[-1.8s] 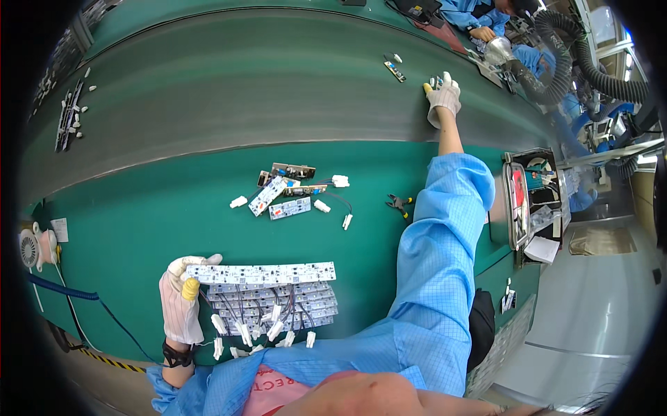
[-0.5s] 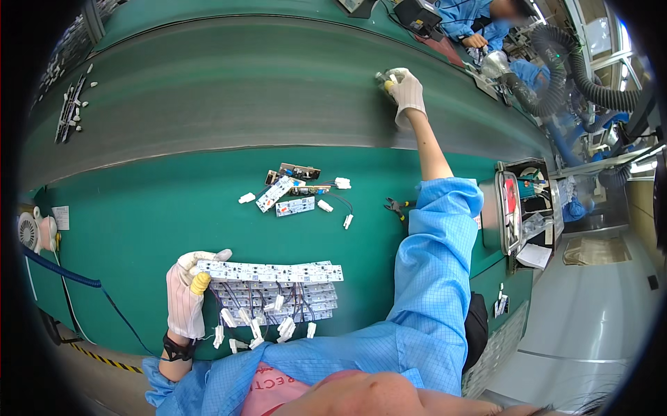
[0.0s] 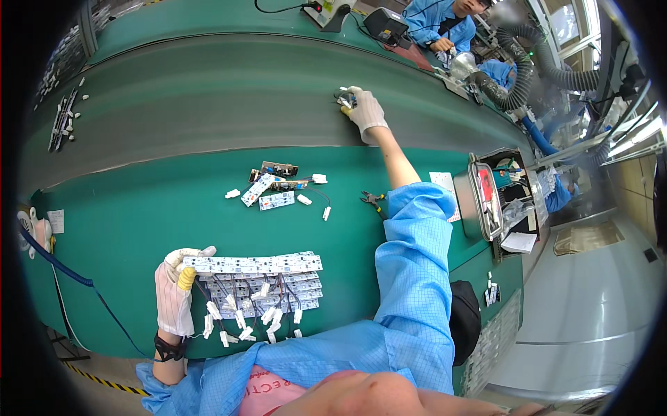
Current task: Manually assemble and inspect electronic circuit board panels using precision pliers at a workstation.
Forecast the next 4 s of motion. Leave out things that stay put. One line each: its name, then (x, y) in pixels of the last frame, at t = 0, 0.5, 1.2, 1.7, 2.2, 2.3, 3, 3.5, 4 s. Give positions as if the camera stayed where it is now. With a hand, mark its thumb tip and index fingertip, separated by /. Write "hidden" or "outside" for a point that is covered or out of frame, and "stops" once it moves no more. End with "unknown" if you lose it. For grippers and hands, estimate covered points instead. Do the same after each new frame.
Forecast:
long white LED circuit board with wired connectors: (252, 264) (249, 264) (241, 254) (233, 255) (234, 281) (240, 286) (260, 300) (263, 303) (256, 305)
small LED circuit board with wired connector: (344, 99) (353, 100) (327, 198) stops
left hand: (191, 265)/(199, 256) (185, 268)/(195, 254) (170, 264)/(185, 249) (157, 269)/(172, 250) (170, 301)/(173, 266) (182, 309)/(179, 271) (217, 338)/(200, 298) (225, 340)/(203, 303) (217, 339)/(196, 303)
right hand: (340, 107)/(347, 88) (350, 111)/(357, 92) (346, 177)/(354, 154) (359, 201)/(360, 165) (330, 265)/(313, 227) (323, 278)/(307, 246) (341, 273)/(328, 248) (347, 273)/(334, 248) (346, 277)/(333, 251)

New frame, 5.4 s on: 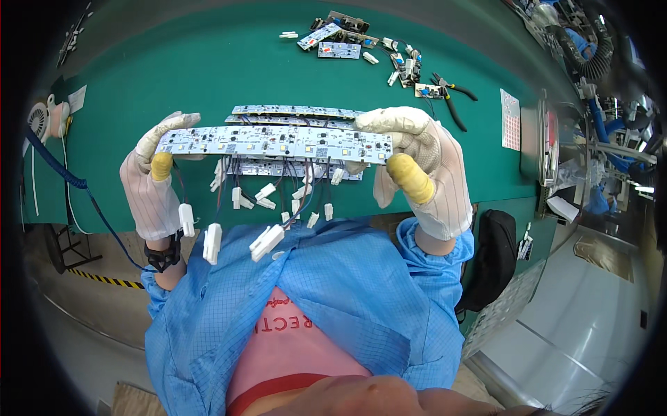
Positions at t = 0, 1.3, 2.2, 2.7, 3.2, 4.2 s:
long white LED circuit board with wired connectors: (275, 142) (248, 139) (239, 132) (212, 135) (129, 130) outside
left hand: (175, 146)/(175, 112) (186, 162)/(188, 118) (184, 138)/(189, 123) (161, 126)/(171, 101) (92, 134)/(99, 125) (200, 132)/(204, 100)
right hand: (389, 160)/(366, 117) (386, 121)/(379, 96) (383, 108)/(364, 119) (335, 148)/(328, 120) (405, 99)/(400, 77) (424, 45)/(411, 33)

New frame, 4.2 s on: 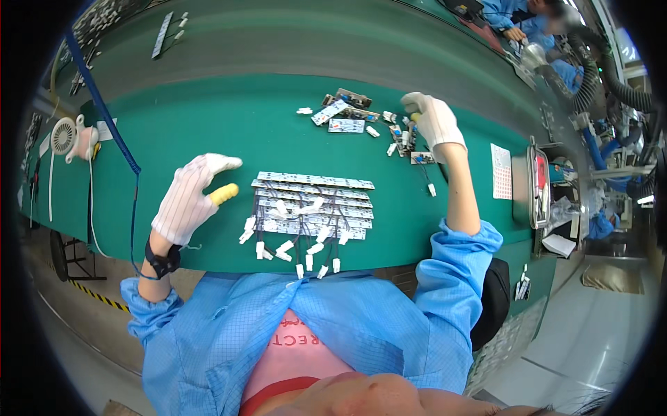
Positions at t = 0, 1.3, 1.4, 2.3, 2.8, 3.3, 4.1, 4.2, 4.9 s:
small LED circuit board with wired connector: (397, 134) (310, 194) (310, 197) (316, 193) (311, 194) (310, 195) (297, 194) stops
left hand: (229, 189)/(234, 163) (307, 194)/(297, 132) (308, 198)/(295, 130) (294, 216)/(286, 176) (296, 223)/(284, 177) (291, 220)/(287, 179) (283, 213)/(277, 168) (284, 212)/(277, 167) (283, 211)/(275, 173)
right hand: (419, 112)/(408, 101) (320, 217)/(318, 154) (319, 215)/(316, 161) (330, 207)/(334, 164) (330, 200)/(326, 166) (326, 199)/(323, 167) (322, 211)/(323, 163) (322, 212)/(322, 163) (326, 202)/(323, 168)

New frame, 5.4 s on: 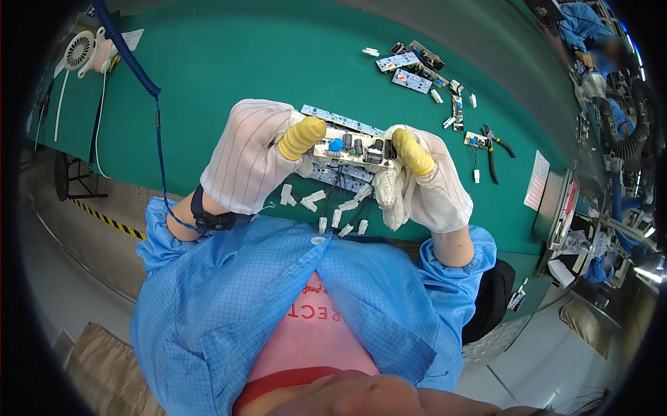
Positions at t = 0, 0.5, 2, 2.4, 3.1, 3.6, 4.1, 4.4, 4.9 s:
small LED circuit board with wired connector: (352, 148) (276, 60) (239, 56) stops
small LED circuit board with wired connector: (476, 140) (476, 140) (376, 127) (366, 130) (360, 135) (359, 133) (353, 134) stops
left hand: (311, 150)/(296, 126) (251, 76)/(271, 45) (331, 135)/(351, 81) (351, 154)/(354, 104) (337, 150)/(339, 115) (340, 160)/(341, 111) (328, 158)/(333, 94) (326, 154)/(331, 99) (338, 162)/(337, 112)
right hand: (424, 154)/(380, 146) (399, 156)/(417, 105) (385, 138)/(394, 107) (376, 147)/(393, 118) (385, 152)/(382, 121) (385, 143)/(378, 111) (378, 166)/(388, 112) (377, 162)/(390, 113) (371, 162)/(377, 119)

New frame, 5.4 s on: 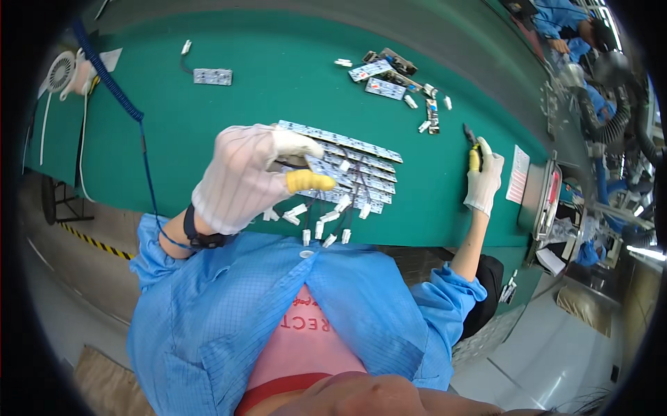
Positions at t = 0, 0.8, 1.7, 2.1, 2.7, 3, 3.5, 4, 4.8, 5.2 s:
small LED circuit board with wired connector: (325, 172) (329, 176) (339, 159) (328, 162) (293, 111) (207, 61) (206, 63) stops
small LED circuit board with wired connector: (432, 115) (432, 115) (432, 115) (432, 115) (432, 115) (432, 115) (435, 124) (347, 190) (337, 162) (332, 161)
black and yellow cutting pliers: (474, 149) (365, 177) (473, 155) stops
left hand: (325, 191)/(314, 153) (320, 192)/(289, 163) (320, 181)/(326, 132) (291, 173)/(278, 139) (260, 108)/(273, 82) (182, 59)/(196, 39) (223, 82)/(236, 54) (330, 226)/(339, 153) (312, 183)/(305, 134) (301, 180)/(289, 138)
right hand: (471, 161)/(481, 139) (357, 200)/(375, 158) (361, 184)/(371, 130) (362, 163)/(353, 161) (338, 174)/(349, 119) (442, 107)/(452, 88) (435, 132)/(449, 108) (382, 178)/(367, 168) (364, 178)/(363, 140) (387, 198)/(385, 132)

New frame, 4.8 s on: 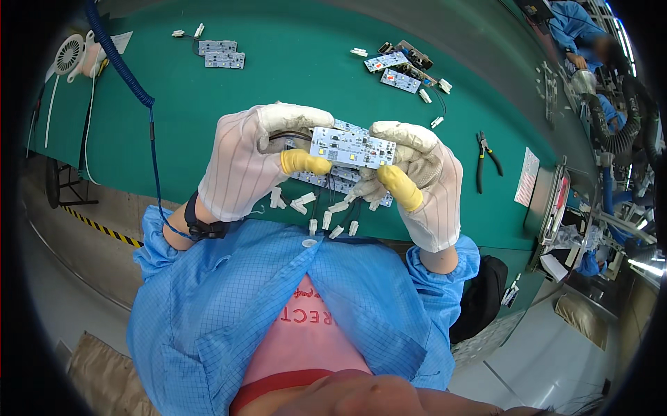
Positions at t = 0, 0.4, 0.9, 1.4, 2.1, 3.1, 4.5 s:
black and yellow cutting pliers: (485, 152) (485, 152) (474, 160) (412, 167) (489, 149) stops
left hand: (325, 169)/(320, 118) (313, 165)/(303, 122) (325, 173)/(318, 130) (321, 177)/(312, 133) (332, 174)/(321, 131) (320, 174)/(326, 123) (310, 170)/(289, 141)
right hand: (380, 166)/(379, 127) (402, 187)/(401, 121) (467, 170)/(476, 154) (400, 184)/(429, 151) (484, 158)/(502, 147) (372, 179)/(382, 133) (378, 157)/(371, 152)

